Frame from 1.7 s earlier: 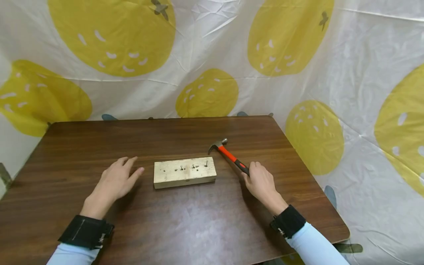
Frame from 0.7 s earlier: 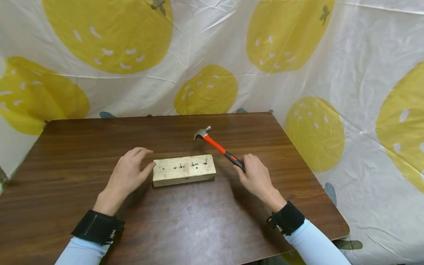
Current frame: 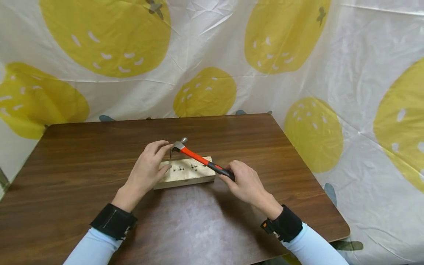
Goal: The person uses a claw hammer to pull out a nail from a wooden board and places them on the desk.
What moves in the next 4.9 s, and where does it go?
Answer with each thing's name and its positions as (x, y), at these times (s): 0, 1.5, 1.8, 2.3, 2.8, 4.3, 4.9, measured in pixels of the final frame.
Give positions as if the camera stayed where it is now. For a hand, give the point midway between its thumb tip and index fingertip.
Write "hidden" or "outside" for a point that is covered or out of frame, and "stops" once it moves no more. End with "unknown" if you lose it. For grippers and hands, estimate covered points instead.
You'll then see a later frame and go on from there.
claw hammer with orange and black handle: (201, 160) (190, 171) (189, 171) (188, 172) (189, 171) (186, 164) (183, 154)
right hand: (219, 172) (210, 180) (208, 180) (208, 180) (208, 179) (224, 148) (214, 156)

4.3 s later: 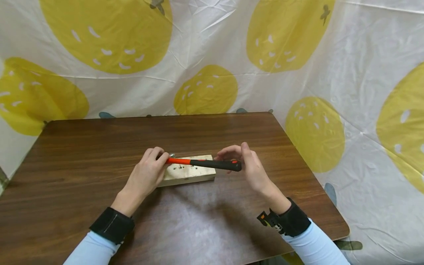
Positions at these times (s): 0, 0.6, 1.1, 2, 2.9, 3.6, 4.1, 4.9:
claw hammer with orange and black handle: (187, 162) (183, 152) (181, 147) (186, 140) (193, 143) (192, 139) (198, 140) (212, 138)
left hand: (169, 159) (170, 156) (172, 157) (183, 157) (189, 160) (191, 160) (192, 161) (178, 155)
right hand: (226, 148) (215, 155) (208, 165) (195, 158) (189, 160) (189, 159) (191, 159) (204, 154)

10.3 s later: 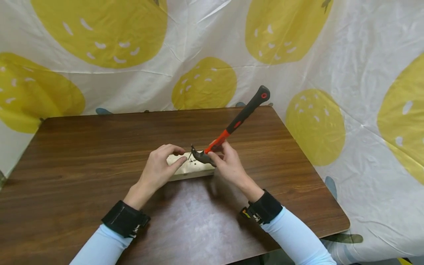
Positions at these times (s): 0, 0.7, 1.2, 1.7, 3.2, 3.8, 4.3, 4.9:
claw hammer with orange and black handle: (225, 135) (220, 134) (216, 134) (212, 136) (212, 139) (211, 139) (210, 139) (203, 139)
thin metal nail: (190, 155) (185, 154) (180, 153) (177, 151) hidden hidden hidden hidden
left hand: (185, 154) (183, 154) (179, 154) (175, 151) (137, 167) (128, 172) (126, 174) (124, 174)
right hand: (206, 148) (201, 149) (196, 149) (194, 153) (202, 152) stops

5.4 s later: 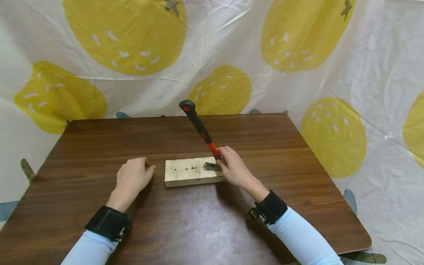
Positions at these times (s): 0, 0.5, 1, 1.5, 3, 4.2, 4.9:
claw hammer with orange and black handle: (209, 144) (206, 145) (207, 144) (212, 145) (225, 145) (232, 143) (233, 141)
left hand: (153, 165) (168, 168) stops

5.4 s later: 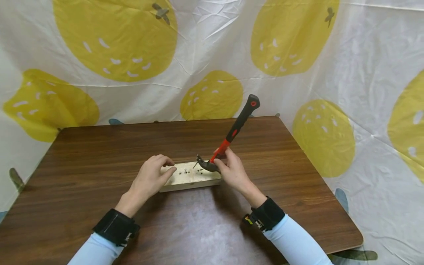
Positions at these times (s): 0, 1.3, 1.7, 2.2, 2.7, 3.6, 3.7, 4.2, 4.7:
claw hammer with orange and black handle: (225, 143) (220, 142) (216, 145) (219, 148) (222, 149) (225, 148) (225, 148) (223, 148) (220, 149)
thin metal nail: (195, 165) (186, 165) (184, 164) (168, 163) (154, 163) (143, 182) (142, 182) (137, 182) (135, 182)
left hand: (175, 164) (184, 166) (182, 163) (169, 161) (151, 166) (140, 183) (139, 183) (135, 183) (133, 184)
right hand: (211, 154) (204, 156) (202, 158) (206, 161) (210, 161) stops

